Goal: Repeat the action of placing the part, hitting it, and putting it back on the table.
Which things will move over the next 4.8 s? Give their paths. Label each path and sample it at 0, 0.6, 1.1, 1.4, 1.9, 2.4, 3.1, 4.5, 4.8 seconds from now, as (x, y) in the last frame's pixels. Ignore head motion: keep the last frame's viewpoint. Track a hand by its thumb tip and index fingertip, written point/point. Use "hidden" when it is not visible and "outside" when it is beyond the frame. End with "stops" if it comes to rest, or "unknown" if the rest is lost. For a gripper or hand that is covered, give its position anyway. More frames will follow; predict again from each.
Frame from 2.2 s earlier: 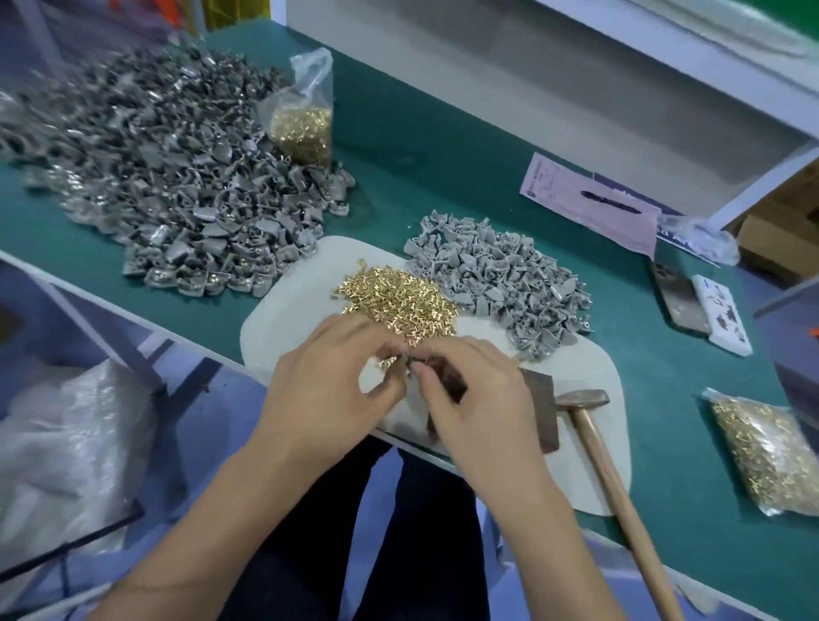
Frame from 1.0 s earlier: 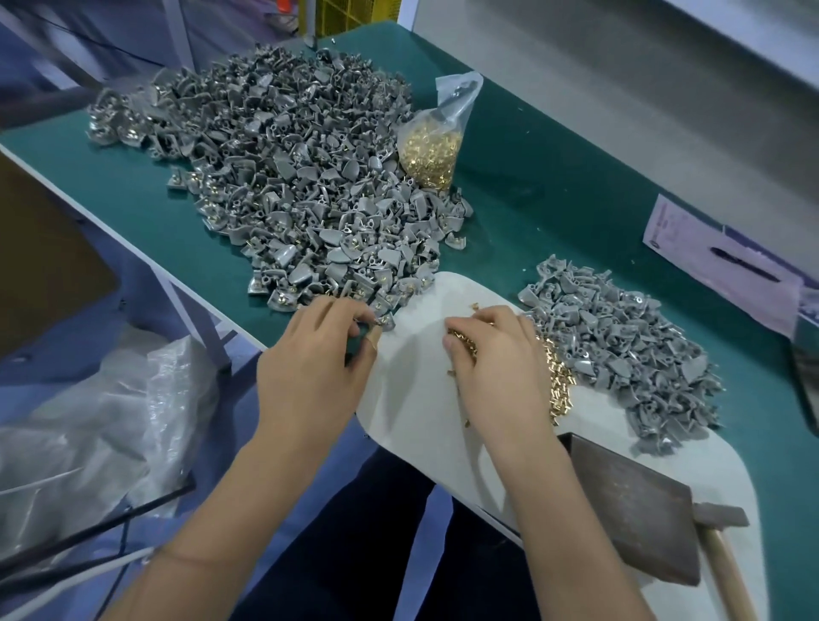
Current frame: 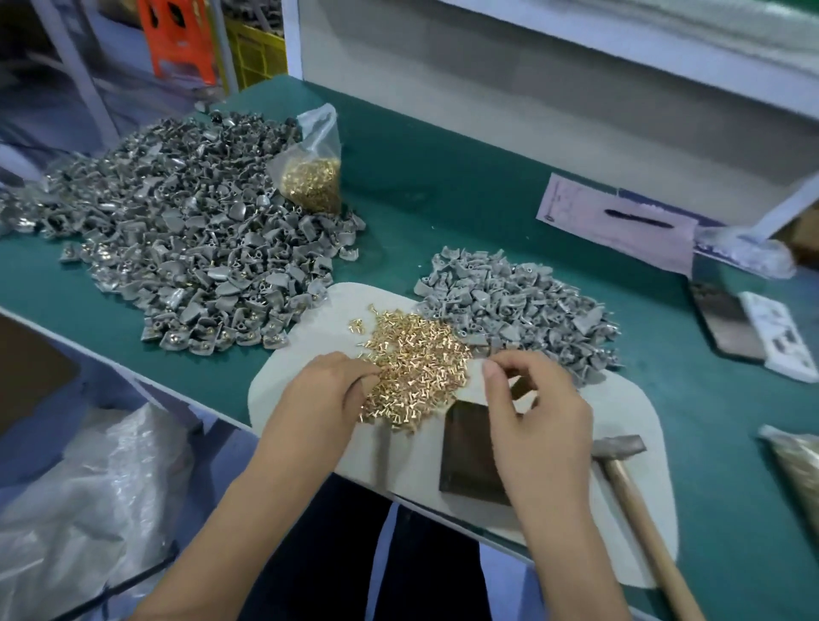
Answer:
wooden-handled hammer: (640, 519) (640, 519) (640, 519) (640, 519) (640, 519) (640, 519) (640, 519) (681, 572) (668, 570)
small gray plastic clip: hidden (539, 356) (567, 398) (554, 407) (541, 427) (505, 445) (491, 443) (507, 451) (505, 452)
left hand: (369, 376)/(370, 385) (547, 365)/(551, 339) (558, 389)/(572, 388) (539, 396)/(581, 383) (536, 431)/(571, 423) (491, 444)/(498, 435) (492, 443)/(497, 432) (500, 442)/(497, 435) (502, 438)/(499, 433)
right hand: (490, 366)/(488, 368) (600, 436)/(603, 421) (605, 432)/(608, 413) (600, 431)/(599, 417) (551, 435)/(553, 426) (523, 442)/(520, 440) (504, 442)/(496, 445) (581, 465)/(571, 445) (573, 455)/(565, 447)

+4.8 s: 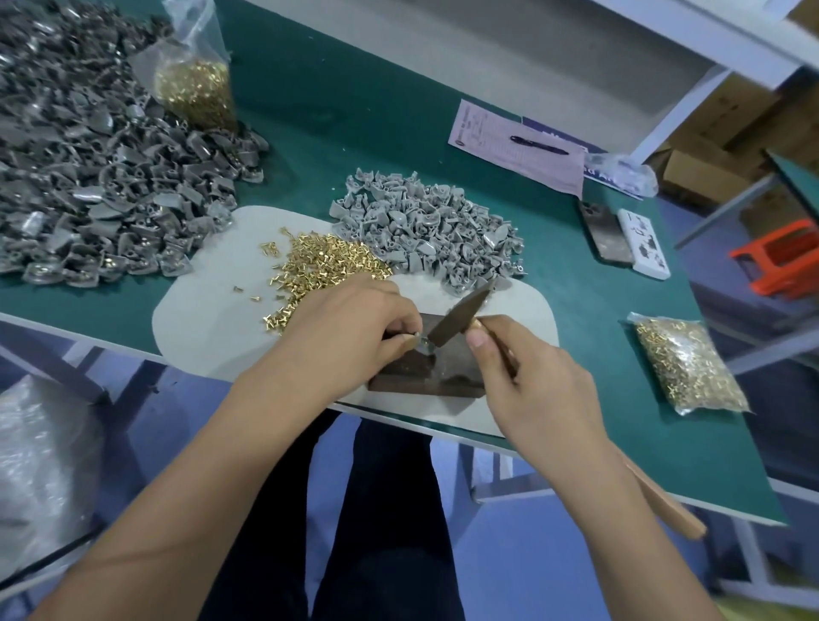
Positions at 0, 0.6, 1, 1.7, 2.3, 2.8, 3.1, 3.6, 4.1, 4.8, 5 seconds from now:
wooden-handled hammer: (550, 403) (565, 384) (572, 388) (541, 392) (566, 407) (549, 417) (589, 425) stops
small gray plastic clip: (424, 346) (426, 344) (425, 344) (425, 345) (425, 344) (400, 342) (279, 331) (118, 292) (171, 252) hidden hidden
left hand: (420, 333)/(418, 330) (422, 334)/(420, 327) (423, 334)/(421, 326) (423, 334)/(423, 326) (425, 336)/(423, 328) (386, 347)/(384, 345) (266, 340)/(270, 336) (111, 295)/(100, 301) (190, 277)/(181, 285) (320, 302)/(319, 318) (340, 320)/(345, 311)
right hand: (479, 331)/(474, 331) (519, 317)/(514, 313) (508, 319)/(506, 308) (495, 335)/(490, 346) (509, 342)/(504, 330) (510, 338)/(506, 325) (292, 329)/(293, 316) (128, 280)/(122, 282) (194, 242)/(186, 242) (400, 283)/(390, 283) (399, 291)/(389, 292)

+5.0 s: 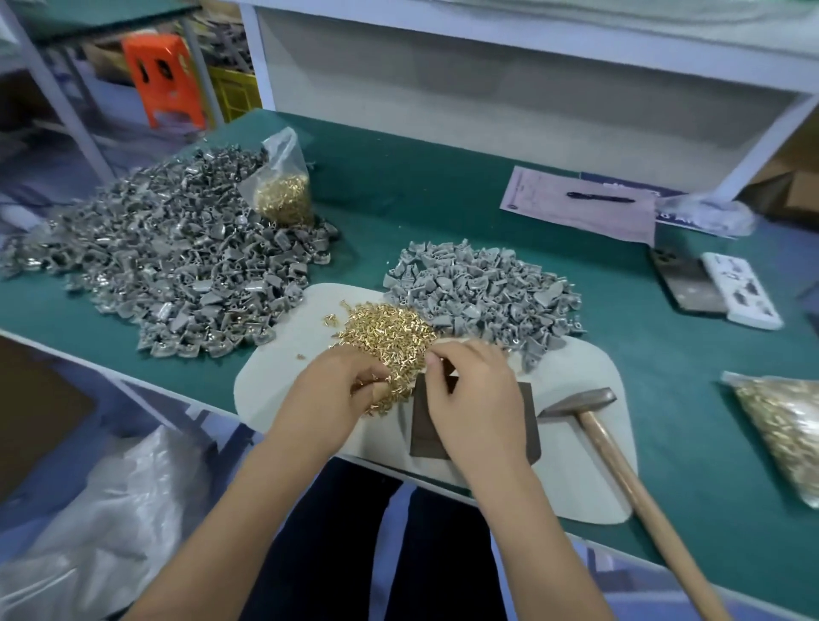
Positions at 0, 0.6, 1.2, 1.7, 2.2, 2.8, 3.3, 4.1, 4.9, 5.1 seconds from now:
small gray plastic clip: hidden hidden (448, 326) (438, 313) (449, 399) (505, 400) (507, 401) (484, 400) stops
left hand: (386, 383)/(390, 375) (448, 332)/(451, 347) (444, 323)/(452, 310) (436, 311)/(464, 296) (447, 406)/(454, 390) (460, 386)/(485, 367) (517, 405)/(535, 371) (486, 411)/(483, 390) (469, 399)/(475, 391) (467, 401)/(476, 392)
right hand: (437, 356)/(429, 356) (436, 360)/(450, 337) (488, 341)/(486, 342) (480, 336)/(475, 338) (493, 385)/(488, 382) (515, 405)/(509, 404) (555, 412)/(551, 415) (527, 408)/(520, 406) (490, 405)/(487, 398) (488, 405)/(486, 404)

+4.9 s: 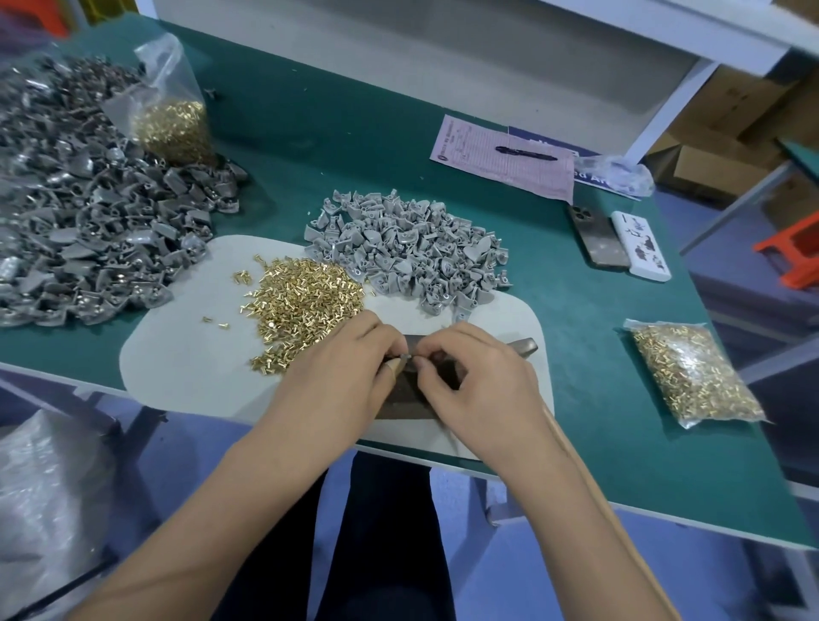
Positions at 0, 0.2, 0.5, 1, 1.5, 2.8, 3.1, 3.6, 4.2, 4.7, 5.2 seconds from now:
wooden-handled hammer: (569, 451) (569, 451) (569, 451) (569, 451) (566, 455) (522, 453) (519, 459) (538, 465) (542, 454) (545, 437) (535, 463)
small gray plastic clip: (408, 362) (408, 358) (404, 357) (407, 361) (414, 367) (410, 379) stops
right hand: (421, 361)/(417, 355) (418, 361)/(417, 360) (417, 353)/(413, 356) (421, 357)/(411, 354) (520, 395)/(533, 387) (470, 386)/(464, 346) (470, 387)/(468, 347) (473, 382)/(466, 346) (513, 380)/(514, 332) (489, 368)/(486, 326) (467, 392)/(460, 361)

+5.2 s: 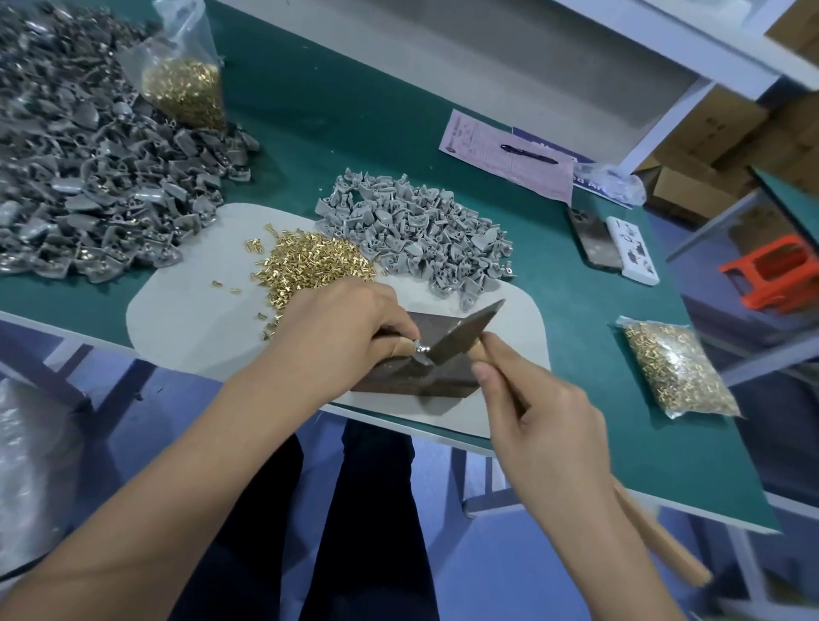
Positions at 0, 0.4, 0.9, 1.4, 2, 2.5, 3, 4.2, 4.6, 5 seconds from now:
wooden-handled hammer: (557, 429) (544, 434) (563, 421) (541, 438) (560, 438) (560, 438) (562, 429) (575, 456) (530, 370) (530, 370)
small gray plastic clip: (422, 355) (420, 357) (424, 355) (419, 357) (423, 358) (425, 358) (423, 358) (425, 349) (330, 335) (106, 299)
left hand: (422, 338)/(420, 329) (423, 336)/(424, 325) (422, 336)/(423, 327) (421, 337)/(423, 328) (423, 336)/(427, 327) (422, 337)/(426, 328) (422, 338)/(425, 330) (411, 352)/(404, 354) (316, 351)/(321, 340) (86, 310)/(80, 299)
right hand: (485, 366)/(479, 337) (473, 365)/(466, 333) (512, 354)/(512, 313) (476, 371)/(473, 338) (479, 369)/(488, 332) (495, 375)/(494, 338) (520, 367)/(517, 331) (526, 381)/(518, 349) (349, 342)/(337, 330) (131, 294)/(119, 297)

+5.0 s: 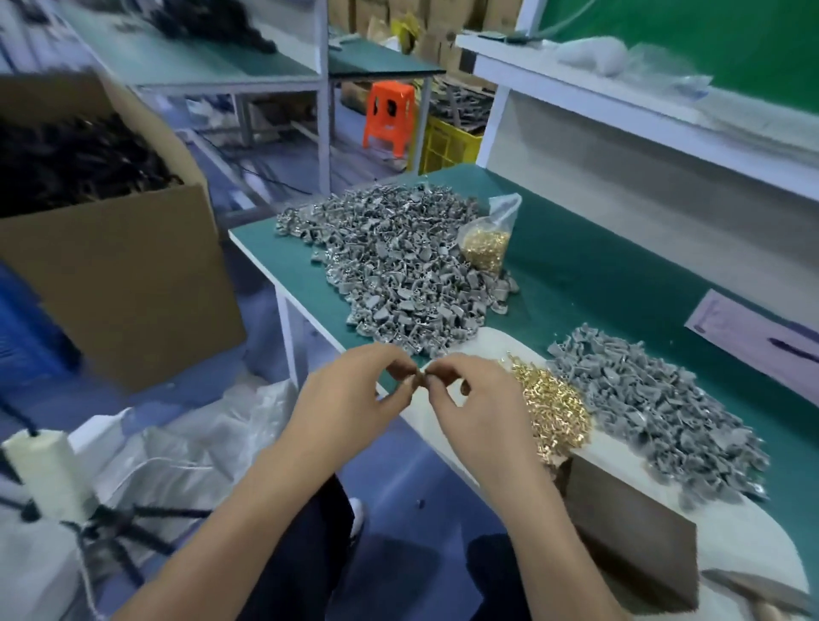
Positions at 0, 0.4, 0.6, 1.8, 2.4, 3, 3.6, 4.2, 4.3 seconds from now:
small gray plastic clip: (421, 378) (403, 345) (409, 339) hidden hidden hidden hidden hidden hidden
small gray plastic clip: hidden hidden hidden hidden hidden hidden (694, 484) (685, 506) (683, 510)
left hand: (412, 381)/(412, 374) (397, 358)/(398, 347) (401, 352)/(401, 349) (455, 380)/(461, 378) (531, 392)/(529, 404) (680, 449)/(668, 461) (706, 500)/(705, 477) (710, 491)/(708, 494) (678, 503)/(682, 500)
right hand: (432, 379)/(425, 378) (427, 332)/(421, 334) (429, 327)/(424, 329) (657, 457)/(643, 450) (663, 461)/(653, 455) (669, 469)/(675, 458) (798, 579)/(804, 579) (751, 566)/(756, 550) (736, 555)/(743, 547)

